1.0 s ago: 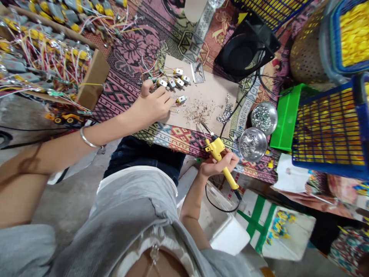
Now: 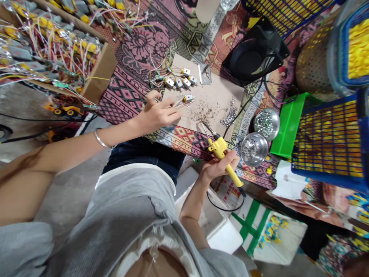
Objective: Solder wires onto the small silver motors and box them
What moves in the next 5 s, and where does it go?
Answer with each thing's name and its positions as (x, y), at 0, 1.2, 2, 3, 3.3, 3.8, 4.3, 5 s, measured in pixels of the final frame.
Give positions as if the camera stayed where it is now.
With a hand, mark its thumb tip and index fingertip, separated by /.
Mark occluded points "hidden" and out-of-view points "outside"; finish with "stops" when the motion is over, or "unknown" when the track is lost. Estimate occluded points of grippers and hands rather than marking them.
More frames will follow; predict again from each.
yellow soldering iron: (223, 155) (217, 153) (216, 152) (218, 153) (220, 153) (221, 153) stops
left hand: (172, 111)/(179, 118) (183, 118)/(183, 123) (184, 119)/(184, 122) (184, 117)/(184, 122) (184, 117)/(183, 122) (184, 117)/(183, 122) (183, 116)/(185, 120) (170, 108)/(170, 109)
right hand: (235, 153)/(226, 157) (229, 151)/(222, 148) (227, 150)/(220, 148) (230, 152)/(222, 150) (232, 151)/(224, 150) (233, 151)/(226, 149) (235, 152)/(226, 150) (236, 153)/(227, 151)

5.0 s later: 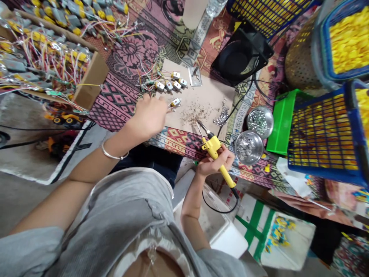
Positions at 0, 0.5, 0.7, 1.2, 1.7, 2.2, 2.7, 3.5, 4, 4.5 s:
small silver motor with wires: (176, 102) (174, 105) (170, 106) (164, 108) (100, 101) (2, 82) (6, 70) (32, 101) hidden hidden
left hand: (163, 110)/(163, 112) (157, 105)/(154, 113) (155, 106)/(147, 111) (162, 117)/(151, 125) (113, 92)/(94, 113) outside outside (62, 104)/(52, 107) (56, 90)/(58, 104) (28, 95)/(35, 115)

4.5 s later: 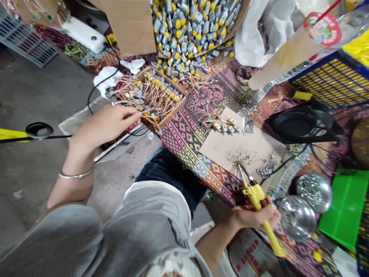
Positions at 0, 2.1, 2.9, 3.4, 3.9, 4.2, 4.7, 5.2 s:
yellow soldering iron: (260, 205) (249, 187) stops
left hand: (142, 115)/(136, 127) (140, 119)/(139, 121) (149, 111)/(150, 114) (144, 109)/(147, 109) (141, 107)/(140, 114) (155, 110)/(156, 112) (152, 104)/(155, 108) (159, 107)/(160, 112)
right hand: (270, 205)/(266, 205) (262, 172)/(261, 167) (262, 186)/(257, 184) (263, 185)/(259, 186) stops

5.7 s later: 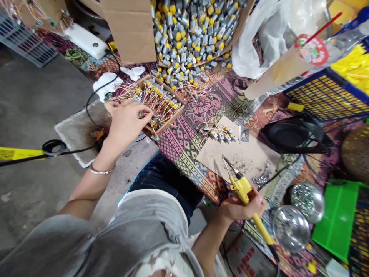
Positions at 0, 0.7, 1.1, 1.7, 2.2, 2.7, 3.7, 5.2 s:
left hand: (150, 112)/(152, 117) (147, 111)/(149, 116) (150, 115)/(153, 117) (150, 114)/(153, 117) (151, 111)/(153, 115) (151, 116)/(153, 119) (145, 112)/(147, 114) (149, 130)/(148, 127)

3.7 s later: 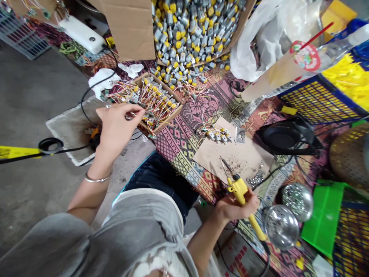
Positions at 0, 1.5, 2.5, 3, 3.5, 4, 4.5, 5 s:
yellow soldering iron: (242, 197) (243, 198) (247, 205) (246, 203) (246, 204) (281, 239) (281, 236) (282, 234)
small silver motor with wires: (210, 135) (210, 135) (207, 140) (205, 142) (200, 119) (220, 161) hidden hidden
left hand: (142, 110)/(144, 113) (146, 129)/(145, 125) (208, 137)/(210, 134) (202, 142)/(207, 141) (202, 124)/(195, 115) (218, 161)/(221, 159) (256, 172)/(252, 173) unknown
right hand: (256, 197)/(249, 194) (256, 198)/(249, 194) (264, 210)/(254, 203) (262, 209)/(252, 202) (264, 212)/(252, 205) (305, 258)/(286, 246) (303, 254)/(287, 240) (304, 251)/(289, 238)

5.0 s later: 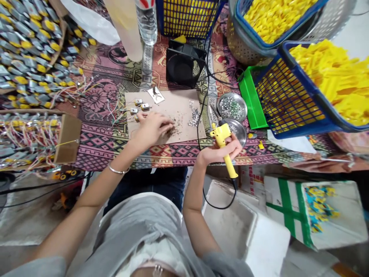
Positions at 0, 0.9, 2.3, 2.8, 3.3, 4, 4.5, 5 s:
yellow soldering iron: (224, 143) (224, 141) (222, 142) (222, 143) (222, 142) (199, 162) stops
small silver motor with wires: hidden hidden hidden hidden hidden (153, 133) (160, 126) (161, 127)
right hand: (238, 141)/(229, 141) (237, 141)/(229, 139) (236, 139)/(228, 138) (236, 138)/(229, 138) (235, 138)/(227, 138) (208, 158)/(205, 159) (207, 157)/(205, 157) (205, 154)/(202, 161)

